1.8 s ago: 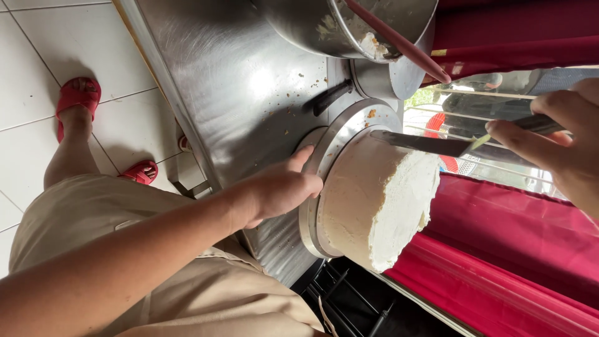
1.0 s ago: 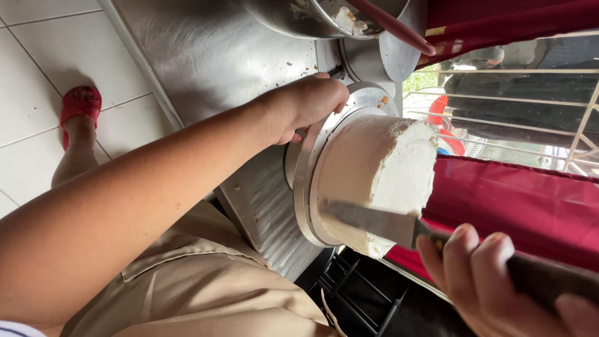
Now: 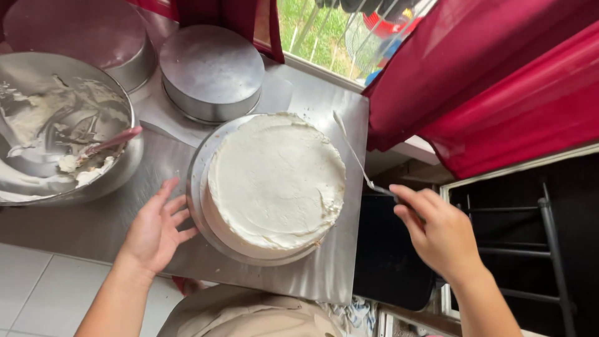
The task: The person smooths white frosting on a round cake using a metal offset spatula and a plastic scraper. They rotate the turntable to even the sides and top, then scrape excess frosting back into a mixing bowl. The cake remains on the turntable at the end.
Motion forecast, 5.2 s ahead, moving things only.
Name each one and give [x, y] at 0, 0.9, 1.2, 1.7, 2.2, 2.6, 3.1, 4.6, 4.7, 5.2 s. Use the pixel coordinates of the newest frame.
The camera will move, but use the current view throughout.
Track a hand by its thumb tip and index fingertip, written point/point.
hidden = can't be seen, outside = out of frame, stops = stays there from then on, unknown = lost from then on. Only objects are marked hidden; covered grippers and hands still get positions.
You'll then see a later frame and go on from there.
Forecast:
metal offset spatula: [369, 183] [327, 205] [344, 140] [323, 176] [319, 125] [336, 177] [308, 132] [295, 167] [292, 156] [307, 146]
left hand: [163, 184]/[179, 179] [171, 199]/[189, 197] [167, 196]/[178, 196] [166, 183]/[184, 186] [158, 209]/[183, 214] [152, 192]/[178, 195] [177, 218]/[200, 223] [177, 216]/[195, 208] [181, 217]/[193, 210] [187, 231]/[197, 225]
right hand: [398, 209]/[395, 189] [365, 196]/[340, 187] [375, 143]/[357, 135] [366, 166]/[331, 165] [353, 121]/[328, 119] [367, 159]/[339, 163] [342, 127]/[315, 125] [311, 172]/[297, 160] [307, 164]/[293, 154] [329, 148]/[312, 143]

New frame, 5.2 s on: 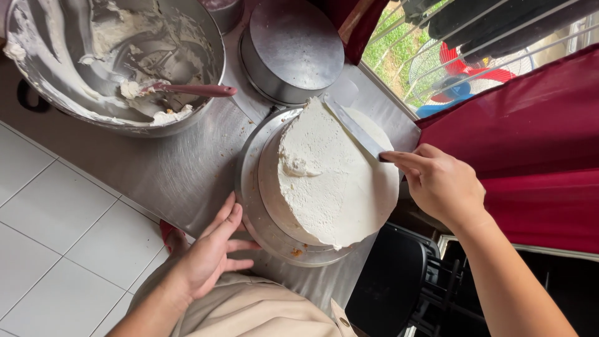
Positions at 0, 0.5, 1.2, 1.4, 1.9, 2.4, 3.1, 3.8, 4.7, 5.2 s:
metal offset spatula: [380, 155] [359, 184] [396, 156] [372, 167] [359, 190] [390, 170] [377, 221] [253, 58] [372, 118] [329, 101]
round white frosted cake: [330, 175] [329, 175] [331, 177] [331, 177] [333, 181] [333, 179] [337, 185] [345, 187] stops
left hand: [236, 202]/[237, 193] [245, 159]/[236, 156] [228, 172]/[232, 169] [236, 172]/[230, 167] [239, 133]/[256, 163] [231, 174]/[233, 173] [243, 123]/[260, 153] [230, 140]/[230, 113] [259, 216]/[252, 192] [253, 206]/[243, 184]
right hand: [404, 166]/[386, 153] [392, 197]/[358, 182] [415, 171]/[396, 159] [396, 180]/[375, 168] [394, 209]/[355, 193] [414, 186]/[393, 171] [404, 227]/[370, 215] [289, 63]/[248, 70] [409, 87]/[382, 108] [362, 84]/[340, 85]

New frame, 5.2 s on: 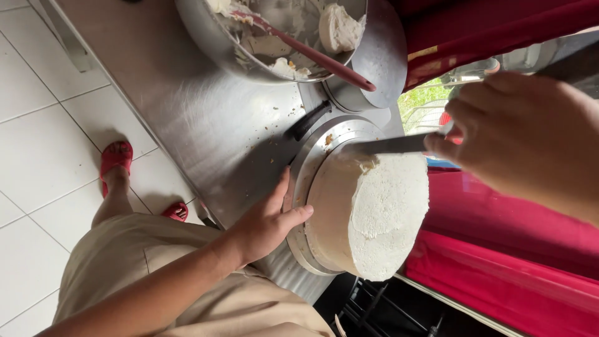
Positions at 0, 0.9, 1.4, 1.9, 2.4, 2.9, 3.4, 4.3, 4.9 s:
metal offset spatula: [426, 142] [431, 131] [418, 168] [427, 141] [415, 174] [420, 151] [413, 185] [411, 219] [409, 234]
round white frosted cake: [373, 213] [373, 213] [372, 202] [376, 203] [371, 205] [373, 207] [371, 206] [352, 195] [361, 181]
metal cake turntable: [337, 196] [337, 196] [335, 189] [341, 187] [338, 189] [339, 190] [337, 191] [320, 180] [342, 179]
left hand: [310, 208]/[284, 170] [300, 217]/[279, 167] [300, 210]/[280, 163] [300, 209]/[284, 163] [301, 167]/[291, 144] [299, 190]/[283, 169] [298, 164]/[289, 149] [276, 147]/[270, 137] [281, 160]/[274, 162]
right hand: [473, 149]/[444, 134] [484, 115]/[448, 122] [465, 170]/[427, 162] [480, 132]/[447, 132] [458, 177]/[420, 166] [468, 150]/[436, 141] [453, 191]/[418, 175] unknown

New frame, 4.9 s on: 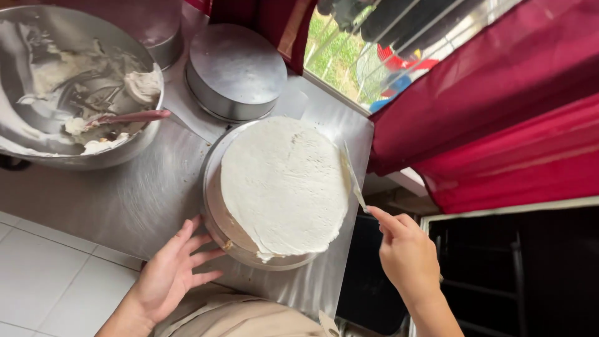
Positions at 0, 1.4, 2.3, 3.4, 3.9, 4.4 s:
metal offset spatula: [364, 206] [314, 170] [294, 85] [299, 182] [340, 158] [304, 141]
round white frosted cake: [283, 189] [273, 188] [273, 193] [266, 183] [273, 181] [273, 180]
metal cake turntable: [270, 197] [260, 197] [257, 203] [252, 196] stops
left hand: [187, 219]/[206, 219] [167, 217]/[184, 203] [127, 186]/[143, 157] [171, 171]/[195, 176] [156, 155]/[183, 155] [173, 205]/[211, 216]
right hand: [387, 230]/[371, 209] [333, 179]/[316, 166] [324, 98]/[298, 98] [332, 188]/[290, 184] [372, 164]/[337, 171] [341, 141]/[297, 143]

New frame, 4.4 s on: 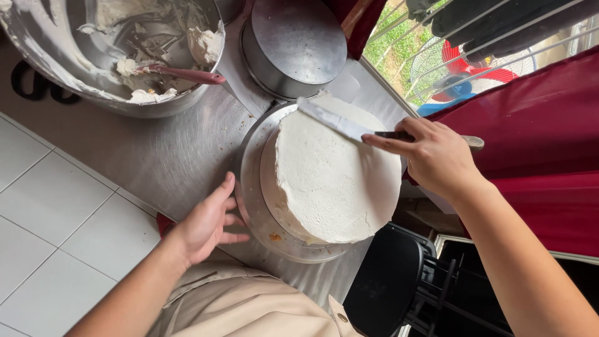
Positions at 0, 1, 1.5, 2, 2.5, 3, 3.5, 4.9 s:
metal offset spatula: [373, 137] [391, 157] [380, 179] [385, 156] [374, 211] [380, 143] [371, 217] [335, 47]
round white frosted cake: [332, 171] [327, 181] [327, 181] [334, 172] [332, 179] [326, 180] [323, 180] [315, 165]
metal cake turntable: [305, 183] [299, 185] [298, 183] [303, 176] [301, 178] [298, 179] [299, 180] [300, 167]
left hand: [228, 175]/[257, 193] [214, 139]/[230, 145] [214, 161]/[233, 168] [222, 172]/[232, 176] [224, 118]/[240, 131] [218, 154]/[230, 165] [231, 111]/[244, 129] [178, 135]/[194, 112]
right hand: [414, 145]/[365, 137] [432, 171]/[388, 159] [403, 196]/[364, 182] [422, 177]/[381, 158] [414, 216]/[366, 209] [413, 161]/[370, 148] [403, 212]/[367, 215] [377, 54]/[332, 51]

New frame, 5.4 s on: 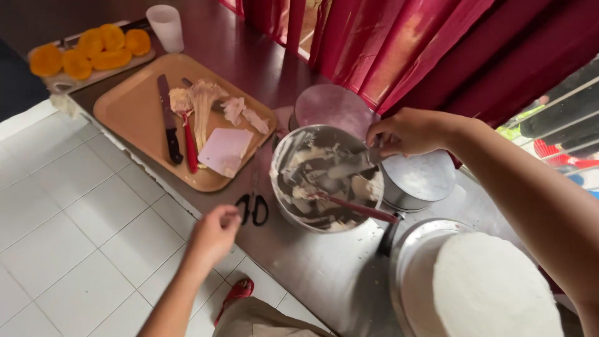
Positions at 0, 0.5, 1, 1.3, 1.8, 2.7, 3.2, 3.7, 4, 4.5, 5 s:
metal offset spatula: [368, 159] [371, 144] [356, 149] [356, 149] [356, 149] hidden hidden hidden hidden hidden hidden
pale plastic scraper: [226, 151] [226, 151] [251, 139] [243, 144] hidden hidden outside outside outside outside outside
round white frosted cake: [487, 290] [487, 290] [487, 290] [487, 290] [487, 290] [487, 290] [487, 290] [452, 286] [462, 288] [465, 295] [469, 294]
metal cake turntable: [449, 284] [449, 284] [449, 284] [449, 284] [449, 284] [449, 284] [449, 284] [445, 296] [455, 299] [454, 302] [457, 304]
left hand: [241, 217]/[238, 208] [229, 145]/[215, 131] [240, 139]/[222, 134] [233, 140]/[224, 135] unknown
right hand: [385, 151]/[370, 143] [381, 142]/[372, 129] [397, 166]/[398, 137] [393, 291]/[412, 274] outside outside outside outside outside outside outside

